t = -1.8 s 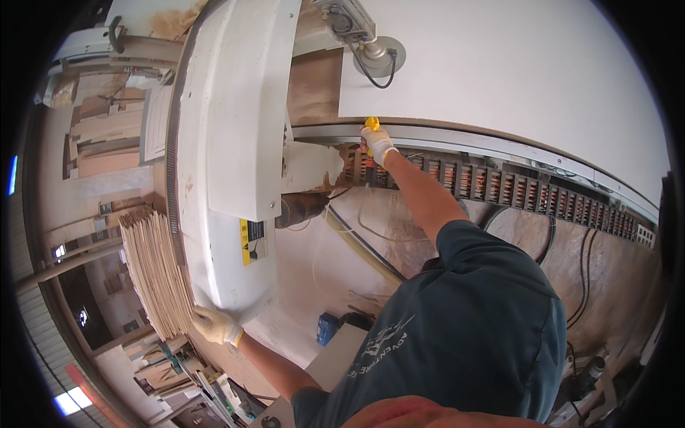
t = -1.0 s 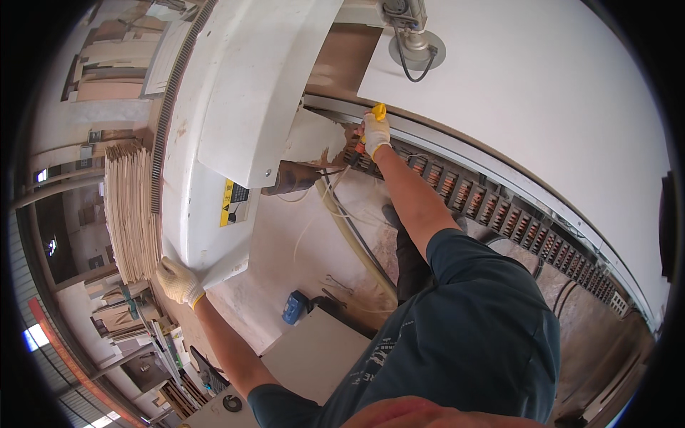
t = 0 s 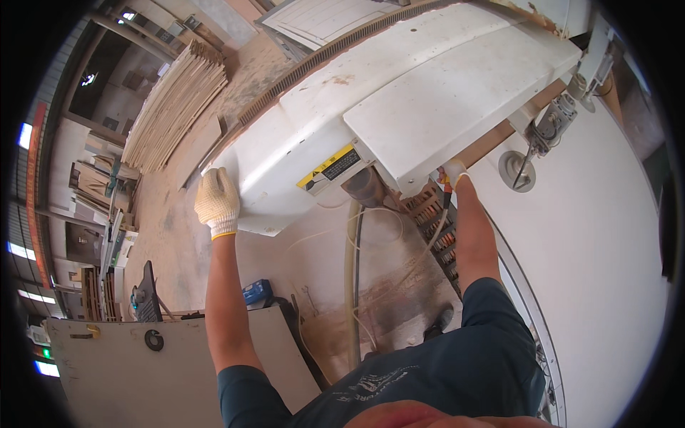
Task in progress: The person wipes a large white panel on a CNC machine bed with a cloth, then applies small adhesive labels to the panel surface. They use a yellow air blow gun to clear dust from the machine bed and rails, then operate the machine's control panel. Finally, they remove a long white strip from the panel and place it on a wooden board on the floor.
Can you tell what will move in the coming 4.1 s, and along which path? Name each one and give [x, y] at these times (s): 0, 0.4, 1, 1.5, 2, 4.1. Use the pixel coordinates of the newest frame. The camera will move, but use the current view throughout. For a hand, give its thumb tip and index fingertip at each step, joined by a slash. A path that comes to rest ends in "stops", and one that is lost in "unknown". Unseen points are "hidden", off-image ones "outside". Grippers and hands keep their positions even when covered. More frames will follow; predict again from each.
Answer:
yellow air blow gun: [445, 177] [479, 200] [536, 399] [482, 225] [429, 281] [291, 40]
left hand: [222, 171]/[219, 175] [235, 155]/[230, 160] [297, 270]/[302, 261] [299, 316]/[302, 312] [257, 286]/[258, 286] [246, 68]/[249, 69]
right hand: [439, 155]/[439, 161] [468, 200]/[466, 205] [540, 382]/[532, 384] [470, 229]/[472, 231] [422, 260]/[430, 265] [288, 41]/[292, 41]

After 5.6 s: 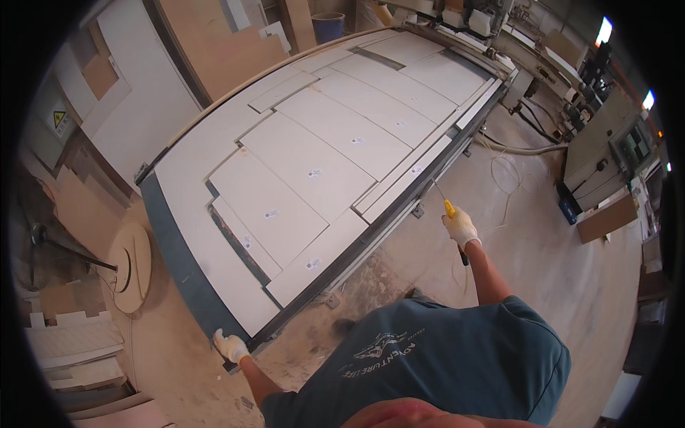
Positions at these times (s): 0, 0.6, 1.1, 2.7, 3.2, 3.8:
yellow air blow gun: [449, 211] [447, 201] [478, 190] [493, 107] [502, 177] [548, 155]
left hand: [228, 339]/[219, 331] [364, 249]/[360, 246] [415, 181]/[408, 190] [439, 161]/[435, 163] [478, 188]/[474, 193] [504, 214]/[499, 226]
right hand: [443, 217]/[448, 216] [445, 209]/[445, 205] [474, 195]/[477, 194] [491, 109]/[491, 109] [507, 178]/[502, 176] [547, 157]/[547, 157]

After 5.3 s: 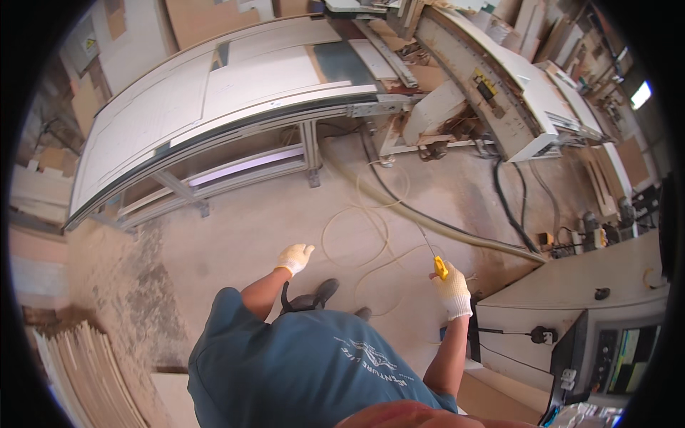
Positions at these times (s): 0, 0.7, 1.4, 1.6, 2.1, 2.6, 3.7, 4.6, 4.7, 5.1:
yellow air blow gun: [440, 269] [373, 276] [397, 288] [444, 328] [442, 388] outside [526, 244] [413, 295] [404, 298] [449, 241]
left hand: [312, 247]/[305, 253] [277, 322]/[273, 324] [244, 336]/[244, 339] [251, 311]/[249, 312] [392, 367]/[394, 360] [408, 422]/[411, 414] [486, 326]/[480, 322] [449, 311]/[447, 311] [436, 315]/[435, 316] [428, 292]/[425, 294]
right hand: [434, 275]/[440, 271] [370, 282]/[375, 271] [394, 287]/[402, 283] [435, 326]/[444, 325] [427, 374]/[433, 369] [442, 425]/[464, 418] [506, 254]/[503, 252] [401, 299]/[398, 293] [396, 307]/[394, 292] [478, 293]/[482, 284]

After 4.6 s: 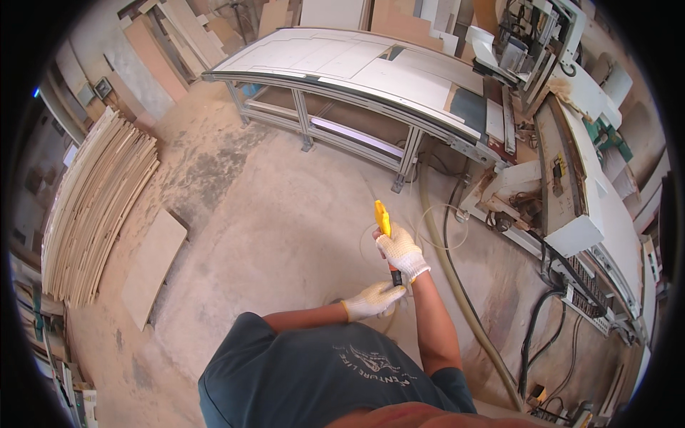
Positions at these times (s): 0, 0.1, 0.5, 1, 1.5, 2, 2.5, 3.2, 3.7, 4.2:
yellow air blow gun: [382, 219] [374, 217] [439, 212] [619, 372] hidden hidden hidden hidden hidden hidden
left hand: [403, 290]/[402, 297] [390, 287]/[389, 292] [400, 263]/[396, 265] [561, 360]/[549, 355] unknown
right hand: [374, 235]/[377, 236] [366, 232]/[374, 229] [436, 282]/[446, 284] outside outside outside outside stops

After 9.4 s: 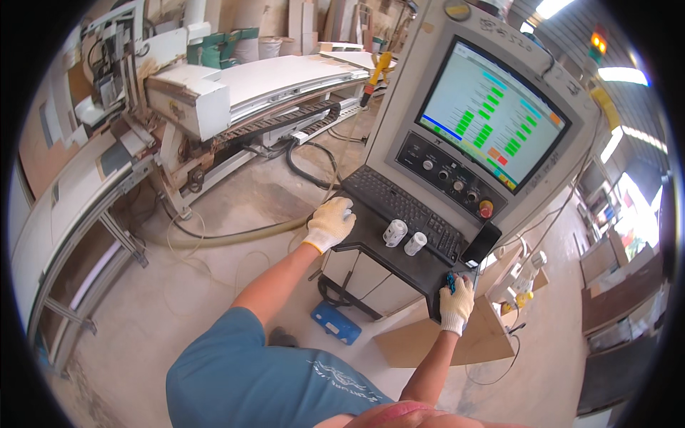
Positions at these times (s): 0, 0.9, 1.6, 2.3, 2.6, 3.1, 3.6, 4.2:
left hand: [350, 215]/[348, 205] [352, 226]/[352, 212] [338, 255]/[344, 247] [338, 257]/[346, 248] [337, 257]/[346, 247] [338, 256]/[347, 247] [335, 254]/[343, 244] [214, 382]/[212, 381]

